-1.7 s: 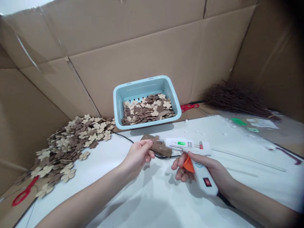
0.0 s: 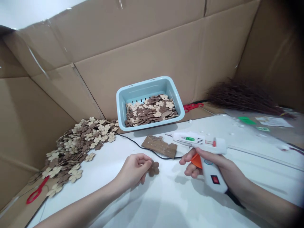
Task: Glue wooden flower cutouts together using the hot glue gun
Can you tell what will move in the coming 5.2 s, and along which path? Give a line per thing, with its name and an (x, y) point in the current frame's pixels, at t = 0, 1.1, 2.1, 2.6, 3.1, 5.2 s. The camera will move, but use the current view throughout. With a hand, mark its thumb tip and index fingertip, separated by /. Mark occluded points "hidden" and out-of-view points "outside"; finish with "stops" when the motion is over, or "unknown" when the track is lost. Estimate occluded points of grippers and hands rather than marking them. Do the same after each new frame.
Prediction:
left hand: (153, 160)/(153, 166) (127, 119)/(129, 119) (147, 176)/(153, 174) (150, 176)/(154, 176) (149, 181)/(149, 169) (151, 176)/(158, 169)
right hand: (192, 147)/(187, 159) (188, 148)/(189, 165) unknown

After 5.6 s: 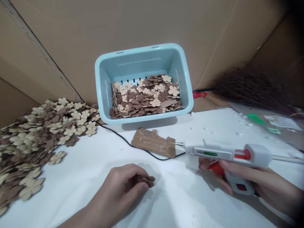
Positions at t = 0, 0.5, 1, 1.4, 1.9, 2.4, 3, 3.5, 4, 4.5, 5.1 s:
white hot glue gun: (234, 160) (225, 158) (231, 161) (225, 165) (224, 163) (221, 164) (223, 167) (221, 169) (219, 166) (216, 165) (224, 165)
brown wooden flower cutout: (147, 183) (145, 184) (143, 177) (142, 176) (134, 169) (134, 178) (138, 175) (134, 175) (109, 149) hidden hidden
brown wooden flower cutout: (146, 180) (144, 181) (142, 176) (141, 175) (133, 168) (134, 177) (138, 173) (134, 172) (109, 147) hidden hidden
left hand: (145, 184)/(151, 185) (147, 184)/(144, 186) (146, 176)/(143, 177) (143, 173)/(142, 175) (131, 165)/(136, 155) (134, 168)/(131, 168) (140, 175)/(138, 166) (137, 172)/(135, 170) (104, 146)/(109, 148) (34, 124)/(30, 126) (149, 106)/(153, 107)
right hand: (213, 158)/(206, 171) (206, 162)/(209, 172) (208, 164)/(206, 168) (204, 167)/(210, 183) (203, 164)/(206, 177) (201, 165)/(202, 174) (202, 168)/(207, 180) (200, 171)/(200, 177) (199, 169)/(198, 175) (199, 173)/(200, 177) (205, 166)/(206, 176)

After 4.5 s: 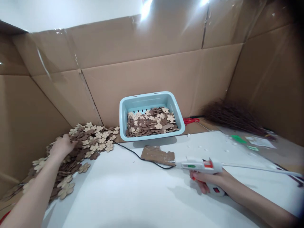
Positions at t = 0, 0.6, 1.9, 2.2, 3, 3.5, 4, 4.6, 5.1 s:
white hot glue gun: (203, 169) (207, 168) (201, 181) (201, 181) (201, 180) (202, 180) (199, 182) (206, 171) (207, 171)
brown wooden flower cutout: hidden hidden (161, 174) (161, 173) (162, 173) (161, 173) (159, 174) (158, 185) (156, 182)
left hand: (78, 139)/(75, 140) (155, 129)/(158, 129) (159, 166)/(162, 172) (160, 166)/(162, 173) (159, 166)/(162, 174) (158, 166)/(161, 172) (157, 168)/(160, 174) (157, 175)/(159, 182) (138, 125)/(137, 122)
right hand: (192, 175)/(195, 181) (195, 169)/(199, 179) (188, 185)/(193, 197) (187, 185)/(194, 200) (192, 189)/(203, 209) (192, 189)/(205, 208) (191, 190)/(204, 208) (190, 174)/(197, 191) (191, 174)/(198, 190)

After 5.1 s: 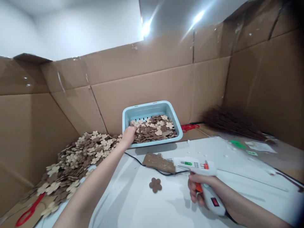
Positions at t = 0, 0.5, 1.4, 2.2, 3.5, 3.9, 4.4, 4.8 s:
brown wooden flower cutout: hidden hidden (150, 176) (156, 182) stops
left hand: (139, 131)/(138, 128) (142, 131)/(140, 127) (156, 175)/(152, 168) (157, 176)/(155, 179) (158, 188)/(162, 182) (158, 189)/(161, 183) (160, 190)/(157, 186) (155, 183)/(155, 188)

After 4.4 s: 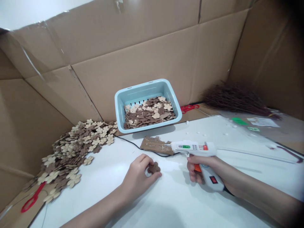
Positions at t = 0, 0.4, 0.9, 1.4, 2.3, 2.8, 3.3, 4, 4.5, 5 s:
brown wooden flower cutout: (154, 169) (153, 169) (152, 169) (148, 166) (138, 168) (138, 168) (137, 167) (122, 154) hidden hidden
brown wooden flower cutout: (153, 168) (153, 167) (152, 167) (148, 165) (137, 167) (137, 167) (137, 166) (122, 153) hidden hidden
left hand: (157, 172)/(155, 169) (153, 166)/(152, 171) stops
right hand: (186, 158)/(192, 172) (185, 155)/(188, 166) (184, 154)/(190, 163) (184, 154)/(191, 161) (185, 155)/(191, 161) (185, 154)/(191, 162) (185, 154)/(190, 162) (184, 153)/(191, 162) stops

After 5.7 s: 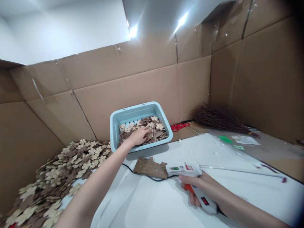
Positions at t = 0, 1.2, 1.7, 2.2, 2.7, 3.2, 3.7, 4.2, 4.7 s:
brown wooden flower cutout: hidden (140, 167) (136, 169) (138, 169) (149, 170) (152, 174) (137, 165) stops
left hand: (147, 137)/(152, 134) (144, 166)/(142, 166) (143, 167)/(141, 167) (143, 167)/(142, 163) (149, 167)/(149, 170) (150, 169)/(152, 174) (138, 164)/(139, 167) (137, 167)/(139, 169) (137, 167)/(138, 170)
right hand: (176, 175)/(184, 185) (179, 174)/(183, 186) (178, 176)/(188, 191) (180, 172)/(188, 184) (178, 177)/(181, 191) (174, 184)/(179, 196) (178, 176)/(184, 186) (180, 177)/(187, 187) (182, 178)/(194, 189)

